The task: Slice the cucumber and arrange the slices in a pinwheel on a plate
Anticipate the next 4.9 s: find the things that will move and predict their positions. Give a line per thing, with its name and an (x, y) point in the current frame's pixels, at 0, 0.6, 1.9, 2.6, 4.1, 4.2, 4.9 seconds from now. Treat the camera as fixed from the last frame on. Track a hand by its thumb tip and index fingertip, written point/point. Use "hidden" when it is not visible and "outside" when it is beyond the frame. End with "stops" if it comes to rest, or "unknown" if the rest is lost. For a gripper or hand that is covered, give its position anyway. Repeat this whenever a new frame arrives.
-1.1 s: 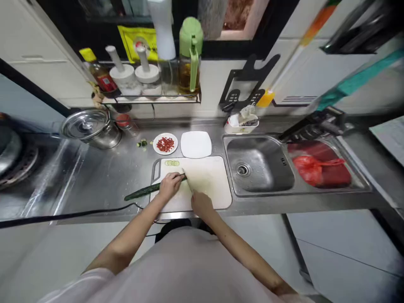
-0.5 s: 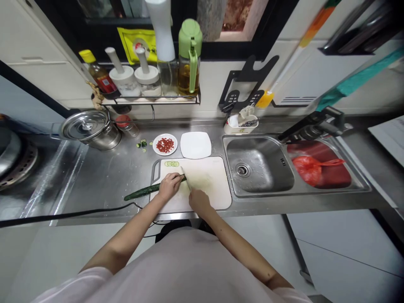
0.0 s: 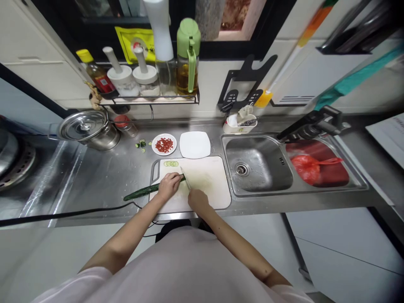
steel kitchen knife with black handle: (187, 184) (188, 184) (191, 188) (202, 189) (203, 190) (203, 189) (203, 185)
thin round cucumber slice: hidden hidden hidden (190, 180) (179, 166) (179, 165) (179, 163)
left hand: (180, 179)/(184, 177) (180, 179)/(183, 177) (179, 180)/(182, 178) (175, 183)/(178, 178) (176, 167)/(177, 163) (176, 165)/(176, 160) (175, 163)/(176, 159)
right hand: (191, 194)/(191, 194) (192, 194)/(190, 194) (198, 197)/(196, 197) (208, 198)/(207, 185) (211, 198)/(211, 185) (212, 198)/(211, 185) (210, 194)/(210, 183)

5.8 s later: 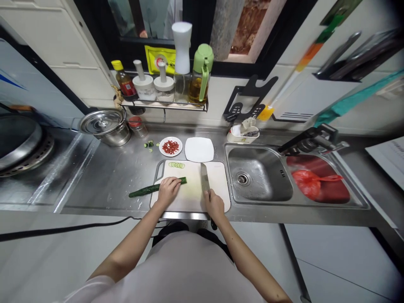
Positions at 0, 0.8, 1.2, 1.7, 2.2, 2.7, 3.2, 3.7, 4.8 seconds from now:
steel kitchen knife with black handle: (206, 183) (191, 186) stops
right hand: (207, 192)/(207, 194) (196, 196)/(196, 194) (195, 197)/(194, 193) (194, 198)/(192, 195) stops

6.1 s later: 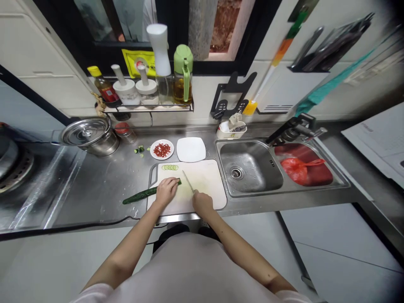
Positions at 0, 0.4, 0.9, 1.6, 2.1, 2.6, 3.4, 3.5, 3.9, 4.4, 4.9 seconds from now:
steel kitchen knife with black handle: (191, 185) (186, 185) (190, 188) (196, 189) (199, 191) (203, 189) (202, 187) (202, 187) (203, 186) (198, 181) (187, 184)
thin round cucumber slice: hidden hidden hidden (184, 182) (185, 183) (181, 169) stops
left hand: (177, 184)/(179, 181) (176, 184)/(179, 181) (176, 185)/(179, 180) (177, 179)/(179, 177) (183, 181)/(184, 181) (178, 169)/(179, 169) (177, 165)/(176, 166) (177, 165)/(176, 167) (164, 165)/(164, 163) (175, 183)/(176, 180) (177, 183)/(180, 180)
right hand: (197, 196)/(196, 196) (191, 195)/(190, 195) (199, 197)/(197, 194) (206, 194)/(201, 184) (209, 196)/(204, 186) (212, 197)/(211, 186) (213, 194)/(210, 185) (213, 194)/(210, 185) (212, 193)/(211, 185) (203, 189)/(202, 188) (191, 191)/(191, 191)

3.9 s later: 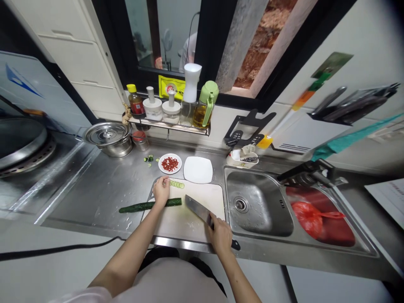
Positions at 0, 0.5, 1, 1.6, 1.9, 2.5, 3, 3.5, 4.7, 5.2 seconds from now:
steel kitchen knife with black handle: (203, 213) (198, 205) (186, 206) stops
left hand: (168, 180)/(168, 178) (175, 202)/(176, 199) (177, 203)/(180, 200) (177, 201)/(180, 200) stops
right hand: (211, 224)/(211, 213) (203, 216)/(201, 215) (189, 216)/(189, 215) (187, 216)/(186, 215) (186, 216)/(186, 215) (185, 216)/(185, 214) (186, 216)/(185, 214) stops

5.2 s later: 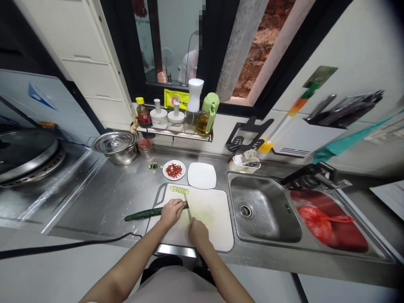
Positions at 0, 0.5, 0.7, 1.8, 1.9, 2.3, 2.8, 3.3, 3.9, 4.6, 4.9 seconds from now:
steel kitchen knife with black handle: (189, 213) (191, 214) (196, 213) (204, 221) (206, 223) (208, 225) (211, 221) (212, 220) (211, 220) (200, 213) (192, 213)
thin round cucumber slice: hidden hidden hidden (194, 209) (196, 211) (198, 209) (189, 193) stops
left hand: (183, 206)/(186, 206) (182, 208)/(185, 206) (182, 209)/(185, 206) (192, 207)/(194, 205) (194, 210)/(196, 208) (196, 206)/(197, 206) (186, 191)/(188, 189) (186, 190)/(186, 191) (180, 187)/(180, 185) (182, 209)/(184, 207) (182, 209)/(185, 206)
right hand: (195, 224)/(192, 222) (196, 226)/(194, 225) (204, 228)/(201, 225) (211, 233)/(210, 216) (212, 235)/(212, 218) (215, 237)/(216, 221) (220, 235)/(221, 222) (220, 235)/(221, 222) (218, 234)/(219, 222) (205, 223)/(203, 221) (197, 223)/(196, 225)

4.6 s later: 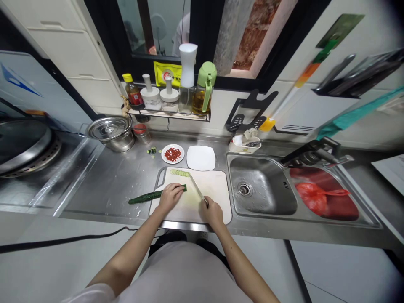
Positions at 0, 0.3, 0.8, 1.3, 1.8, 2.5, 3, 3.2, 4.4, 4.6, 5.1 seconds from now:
steel kitchen knife with black handle: (200, 193) (193, 193) (191, 192) stops
right hand: (205, 201)/(203, 199) (197, 202)/(197, 203) (195, 202)/(194, 200) stops

